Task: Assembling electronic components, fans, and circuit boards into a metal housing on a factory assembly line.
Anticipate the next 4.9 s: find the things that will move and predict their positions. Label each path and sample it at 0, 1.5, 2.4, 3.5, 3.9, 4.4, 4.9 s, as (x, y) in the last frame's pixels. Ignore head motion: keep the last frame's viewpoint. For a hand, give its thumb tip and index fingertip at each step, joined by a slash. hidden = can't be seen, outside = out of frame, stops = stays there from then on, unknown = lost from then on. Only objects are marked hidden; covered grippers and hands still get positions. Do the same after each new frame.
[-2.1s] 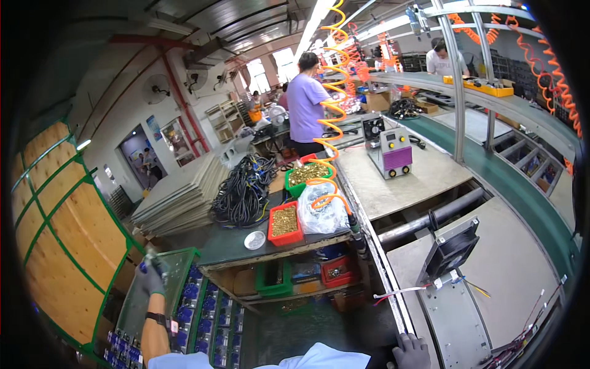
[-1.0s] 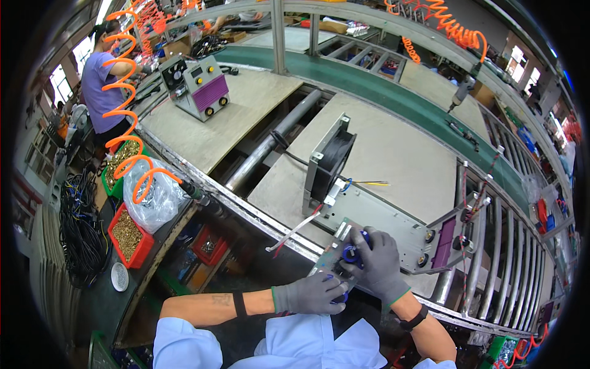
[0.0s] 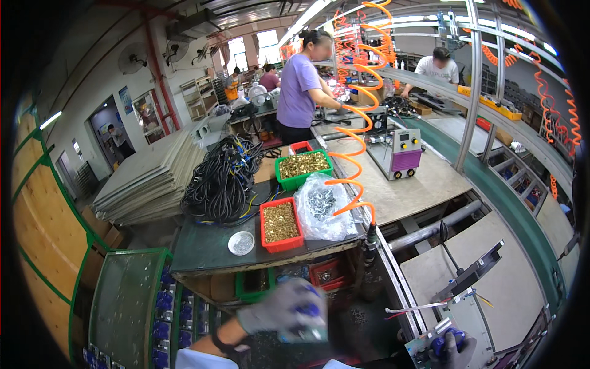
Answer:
circuit board with blue capacitors: (441, 345) (458, 350) (478, 362) (483, 355) (478, 344) (475, 350) (474, 350)
circuit board with blue capacitors: (304, 318) (206, 250) stops
metal housing with fan and purple panel: (470, 325) (465, 328) (477, 352) (476, 349) (476, 349) (478, 355) (473, 358)
black power cord: (443, 234) (443, 234) (443, 234) (470, 224) (488, 268) stops
beige pallet board: (475, 281) (483, 298) (489, 309) stops
left hand: (313, 325)/(316, 315) (433, 328)/(435, 320) (445, 355)/(449, 350) (454, 238)/(468, 224) (464, 272)/(466, 259) (446, 357)/(454, 350) (441, 358)/(449, 351)
right hand: (436, 349)/(451, 332) (456, 351)/(477, 338) (475, 366)/(489, 346) (482, 360)/(505, 332) (477, 349)/(497, 322) (475, 353)/(494, 326) (472, 355)/(492, 328)

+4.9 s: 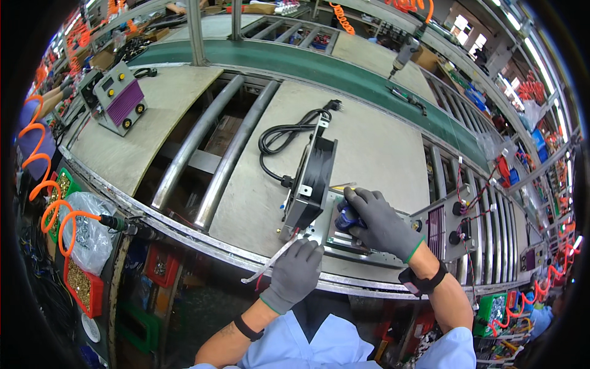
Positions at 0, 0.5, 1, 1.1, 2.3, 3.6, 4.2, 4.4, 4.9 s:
circuit board with blue capacitors: (352, 221) (355, 232) (355, 234) (353, 225) stops
pneumatic screwdriver on orange coiled hose: (405, 54) (405, 54) (405, 54) (405, 54) (409, 54) (414, 241) (427, 236) (422, 252) (432, 273)
small round dish of screws: (90, 328) hidden hidden hidden hidden (92, 319) (204, 313) (325, 297) (346, 290)
left hand: (319, 260)/(320, 248) (315, 259)/(317, 246) (315, 259)/(317, 246) (316, 259)/(318, 246) (315, 286)/(320, 272) (101, 316)/(85, 324) (223, 322)/(178, 303) (329, 309)/(317, 276) (351, 304)/(344, 273)
right hand: (355, 230)/(350, 191) (325, 194)/(334, 163) (326, 188)/(336, 158) (324, 191)/(334, 162) (394, 57)/(400, 61) (380, 239)/(385, 225) (394, 238)/(405, 223) (389, 251)/(400, 238) (390, 262)/(403, 253)

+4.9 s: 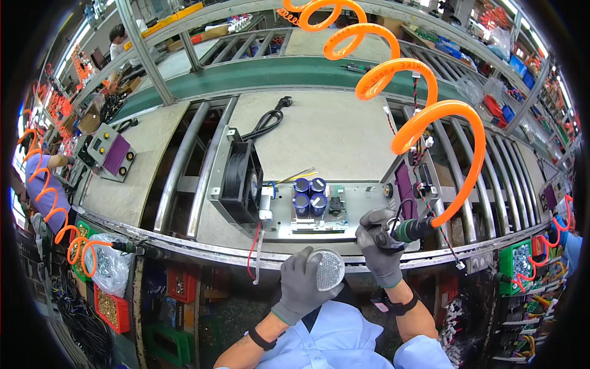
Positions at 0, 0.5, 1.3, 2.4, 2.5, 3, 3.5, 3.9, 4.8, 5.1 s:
pneumatic screwdriver on orange coiled hose: (392, 234) (394, 235) (348, 233) (384, 197) (387, 215) (349, 229) (308, 197) (298, 189) (349, 227) (347, 231)
left hand: (338, 284)/(318, 253) (338, 279)/(326, 252) (342, 281)/(329, 258) (341, 281)/(329, 251) (341, 280)/(329, 252) (341, 279)/(329, 253) (342, 281)/(329, 251) (344, 279)/(324, 252) (340, 278)/(321, 254) (340, 277)/(323, 257)
right hand: (359, 232)/(368, 220) (354, 238)/(364, 220) (327, 239)/(333, 222) (353, 204)/(361, 190) (348, 220)/(357, 203) (326, 235)/(330, 215) (286, 206)/(288, 187) (281, 200)/(281, 182) (324, 235)/(326, 221) (324, 238)/(327, 218)

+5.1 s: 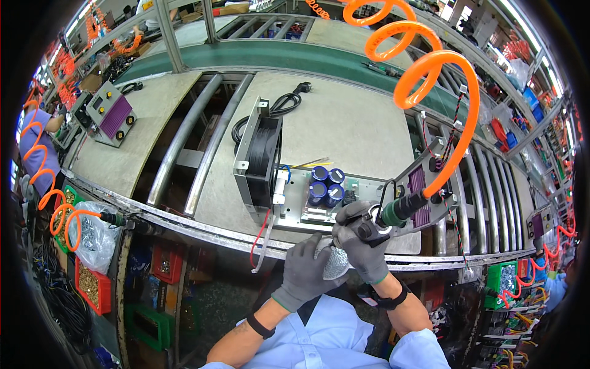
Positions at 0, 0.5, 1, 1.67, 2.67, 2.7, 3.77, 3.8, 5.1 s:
pneumatic screwdriver on orange coiled hose: (371, 226) (418, 176) (401, 139) (394, 221) (345, 115) (342, 114) (325, 47) (330, 45) (370, 27)
small round dish of screws: (333, 260) (333, 258) (334, 259) (334, 258) (335, 258) (336, 258) (331, 258) (330, 258) (274, 296)
left hand: (343, 273)/(328, 250) (343, 276)/(331, 249) (344, 275)/(332, 246) (343, 273)/(327, 245) (346, 275)/(334, 249) (346, 275)/(334, 249) (342, 272)/(327, 242) (342, 274)/(326, 242) (292, 308)/(264, 277)
right hand: (338, 231)/(345, 211) (380, 175)/(388, 161) (374, 141)/(382, 131) (352, 223)/(364, 198) (315, 122)/(320, 112) (313, 122)/(318, 112) (310, 38)/(314, 41) (316, 36)/(320, 39) (298, 135)/(297, 133)

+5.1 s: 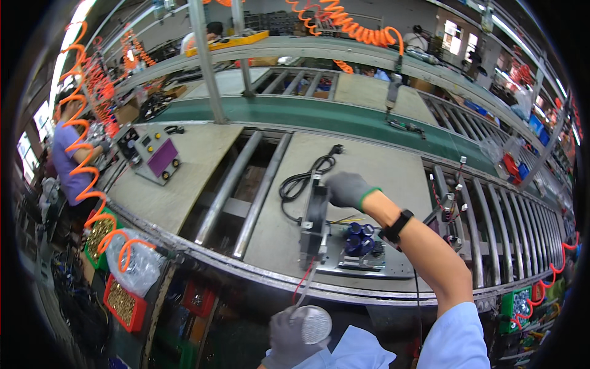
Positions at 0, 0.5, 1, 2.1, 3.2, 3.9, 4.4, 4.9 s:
small round dish of screws: (313, 326) (149, 357) (130, 336) stops
left hand: (325, 338)/(305, 310) (158, 354)/(136, 352) (126, 326)/(110, 324) (338, 276)/(334, 272) (334, 257)/(331, 256) (337, 261)/(339, 257) (335, 262)/(339, 251) (334, 262)/(340, 248)
right hand: (334, 194)/(333, 192) (347, 214)/(351, 210) (357, 210)/(362, 209) (381, 217)/(377, 221) (339, 286)/(338, 294) (341, 294)/(348, 300) (338, 287)/(335, 293) (358, 259)/(358, 258)

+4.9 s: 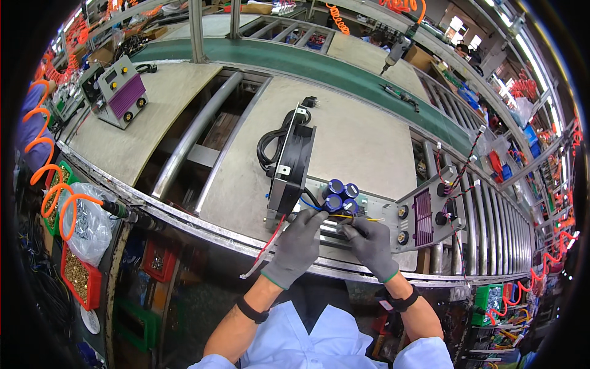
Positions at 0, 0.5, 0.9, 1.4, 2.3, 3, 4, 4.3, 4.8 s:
left hand: (316, 228)/(325, 212) (317, 230)/(325, 212) (319, 232)/(327, 214) (326, 230)/(333, 215) (334, 241)/(340, 224) (333, 236)/(340, 212) (332, 237)/(322, 212) (334, 236)/(316, 208) (327, 233)/(311, 202)
right hand: (344, 228)/(344, 226) (343, 229)/(346, 229) (343, 233)/(347, 233) (365, 224)/(360, 218) (325, 165)/(322, 166) (323, 173)/(325, 172) (343, 207)/(342, 197) (322, 197)/(317, 190) (321, 178)/(313, 173)

